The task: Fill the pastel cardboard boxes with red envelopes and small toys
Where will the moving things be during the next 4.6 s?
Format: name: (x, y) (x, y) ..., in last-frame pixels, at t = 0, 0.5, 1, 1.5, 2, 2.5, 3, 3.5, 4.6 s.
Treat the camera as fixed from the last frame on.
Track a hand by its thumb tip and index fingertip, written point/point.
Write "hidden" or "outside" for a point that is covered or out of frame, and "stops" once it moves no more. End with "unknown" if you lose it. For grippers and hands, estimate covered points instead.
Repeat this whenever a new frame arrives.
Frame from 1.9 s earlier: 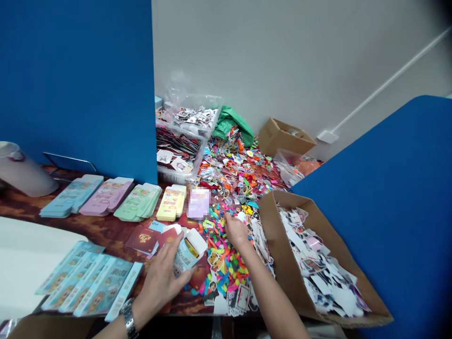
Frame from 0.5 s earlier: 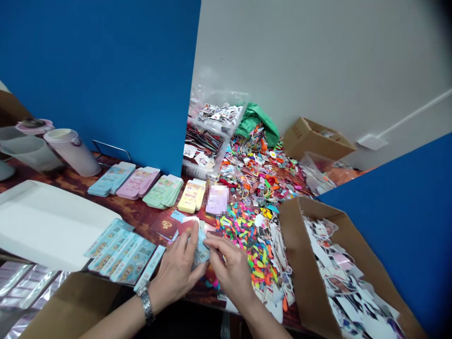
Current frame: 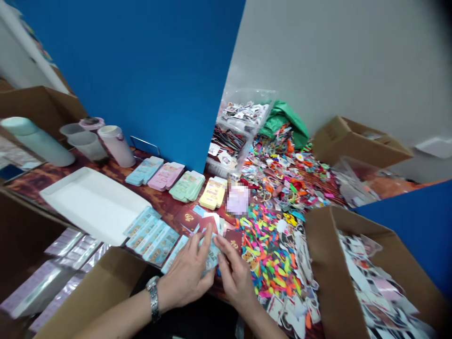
light blue cardboard box: (210, 252) (175, 245) (171, 253) (179, 233) (108, 170) (83, 167) (85, 171) stops
row of light blue boxes: (155, 238) (155, 238) (150, 244) (155, 234) (72, 181) (57, 177) (61, 180) (58, 182) (56, 183)
left hand: (209, 265)/(212, 228) (171, 246)/(174, 223) (142, 235)/(139, 212) (145, 252)/(147, 228) (71, 203)/(55, 180) (51, 190)/(37, 176) (58, 192)/(27, 177) (60, 192)/(33, 177) (153, 179)/(152, 174)
right hand: (219, 257)/(216, 237) (186, 264)/(185, 241) (175, 255)/(186, 228) (176, 253)/(172, 232) (107, 188)/(105, 162) (86, 177)/(80, 156) (101, 174)/(82, 162) (104, 178)/(85, 164) (154, 190)/(157, 184)

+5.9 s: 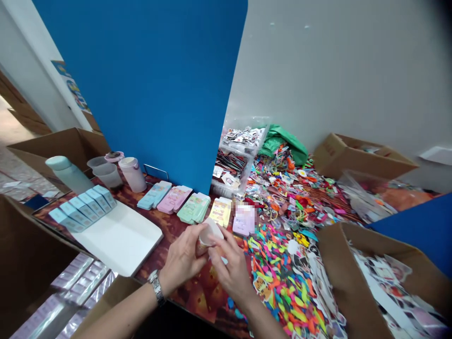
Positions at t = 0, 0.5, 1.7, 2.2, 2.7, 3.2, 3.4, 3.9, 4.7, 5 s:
pink cardboard box: (210, 235) (208, 246) (188, 245) (191, 248) (209, 258) (218, 263) (218, 265) (220, 267) (222, 269) (228, 271)
red envelope: hidden hidden (219, 264) (230, 242) (211, 255) (221, 260) (221, 262) (222, 263) (224, 266) (230, 268)
left hand: (203, 250)/(207, 227) (205, 259)/(204, 226) (199, 255)/(189, 225) (197, 259)/(190, 237) (209, 268)/(206, 243) (220, 272)/(215, 245) (219, 275)/(217, 248) (222, 278)/(218, 250) (225, 281)/(220, 251) (230, 283)/(226, 253)
right hand: (213, 248)/(207, 236) (216, 246)/(208, 240) (211, 284)/(215, 250) (243, 239)/(242, 233) (239, 257)/(234, 243) (288, 252)/(292, 234) (289, 250)/(290, 237) (301, 240)/(297, 235) (264, 278)/(267, 282) (266, 257)/(265, 250)

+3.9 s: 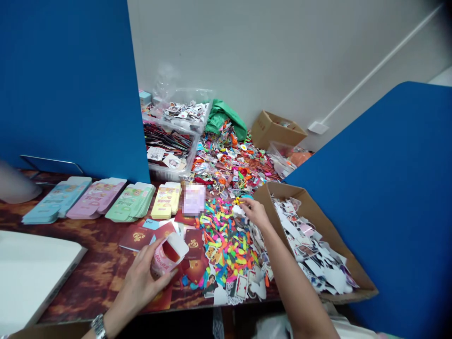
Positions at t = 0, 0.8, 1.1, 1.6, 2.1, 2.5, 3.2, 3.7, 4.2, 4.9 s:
pink cardboard box: (167, 256) (169, 257) (176, 256) (186, 245) (187, 244) (186, 246) (185, 239) (176, 245) (173, 249) (165, 253)
small toy in clear wrapper: hidden hidden hidden hidden hidden hidden (220, 196) (182, 229) hidden hidden
left hand: (171, 265)/(164, 240) (173, 267)/(166, 240) (179, 267)/(173, 239) (184, 255)/(183, 229) (185, 255)/(182, 228) (185, 258)/(180, 231) (188, 250)/(180, 226) (184, 253)/(175, 226) (181, 259)/(178, 236) (174, 259)/(161, 228)
right hand: (241, 204)/(239, 201) (213, 246)/(216, 249) (215, 227)/(215, 222) (203, 233)/(204, 237) (197, 235)/(193, 235) (219, 194)/(222, 188) (227, 197)/(222, 199) (187, 234)/(179, 225) (188, 241)/(179, 231) (180, 252)/(166, 244)

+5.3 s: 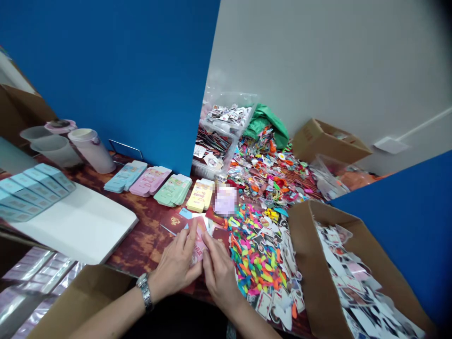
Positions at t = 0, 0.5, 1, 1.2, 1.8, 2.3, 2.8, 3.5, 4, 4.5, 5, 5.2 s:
pink cardboard box: (199, 244) (134, 234) (128, 241) stops
pink cardboard box: hidden hidden (158, 175) (157, 173) (191, 212) (196, 227) (196, 229) (185, 240) (189, 238) (192, 240) (199, 247) (201, 244)
red envelope: hidden (192, 254) (191, 256) (192, 254) (192, 257) (192, 257) (192, 257) (192, 257) (220, 242) (217, 227) (213, 239) (206, 241)
left hand: (198, 255)/(197, 221) (142, 238)/(134, 215) (165, 181)/(149, 168) (164, 181)/(147, 166) (189, 224)/(183, 197) (193, 239)/(194, 211) (194, 241)/(192, 208) (198, 256)/(175, 211) (197, 255)/(191, 222) (199, 249)/(191, 228) (204, 256)/(198, 232) (203, 254)/(198, 229)
right hand: (206, 255)/(204, 233) (200, 257)/(196, 237) (200, 261)/(195, 243) (204, 262)/(199, 244) (198, 224)/(195, 209) (205, 222)/(199, 218) (203, 245)/(201, 221) (199, 243)/(196, 232) (219, 247)/(220, 225) (234, 231)/(231, 221) (223, 242)/(216, 231) (224, 248)/(219, 239)

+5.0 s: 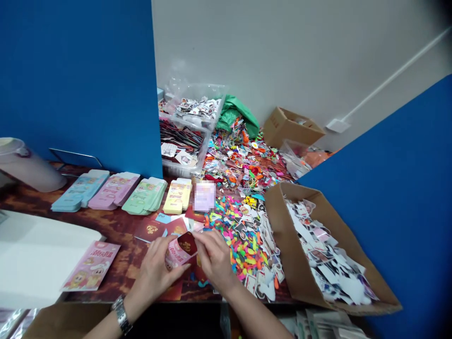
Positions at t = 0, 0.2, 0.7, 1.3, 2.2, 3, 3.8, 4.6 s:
pink cardboard box: (179, 251) (181, 248) (181, 248) (184, 247) (190, 246) (190, 247) (185, 236) (186, 240)
red envelope: (187, 243) (185, 244) (184, 243) (187, 243) (192, 241) (194, 241) (188, 230) hidden
small orange toy: hidden hidden hidden hidden hidden hidden (197, 214) (190, 231)
left hand: (185, 260)/(177, 237) (184, 258)/(176, 234) (184, 258)/(176, 233) (187, 256)/(179, 233) (190, 254)/(183, 231) (190, 257)/(184, 232) (190, 243)/(180, 221) (190, 247)/(181, 225)
right hand: (201, 241)/(192, 232) (204, 247)/(197, 240) (244, 227)/(242, 221) (232, 231)/(230, 234) (217, 214)/(213, 213) (229, 186)/(228, 184) (205, 215)/(196, 212) (227, 199)/(220, 195)

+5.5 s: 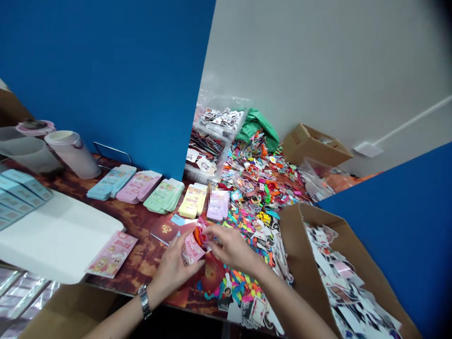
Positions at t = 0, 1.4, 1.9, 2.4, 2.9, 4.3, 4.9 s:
pink cardboard box: (194, 246) hidden (195, 245) (201, 248) (199, 250) (185, 255) (131, 255)
small pink loop toy: (202, 226) hidden (203, 236) (209, 236) hidden hidden hidden
right hand: (212, 241)/(203, 236) (317, 166)/(302, 160) (230, 235)/(222, 225) (211, 256)/(206, 235) (200, 269)/(199, 251) (193, 266)/(191, 243) (185, 271)/(179, 252)

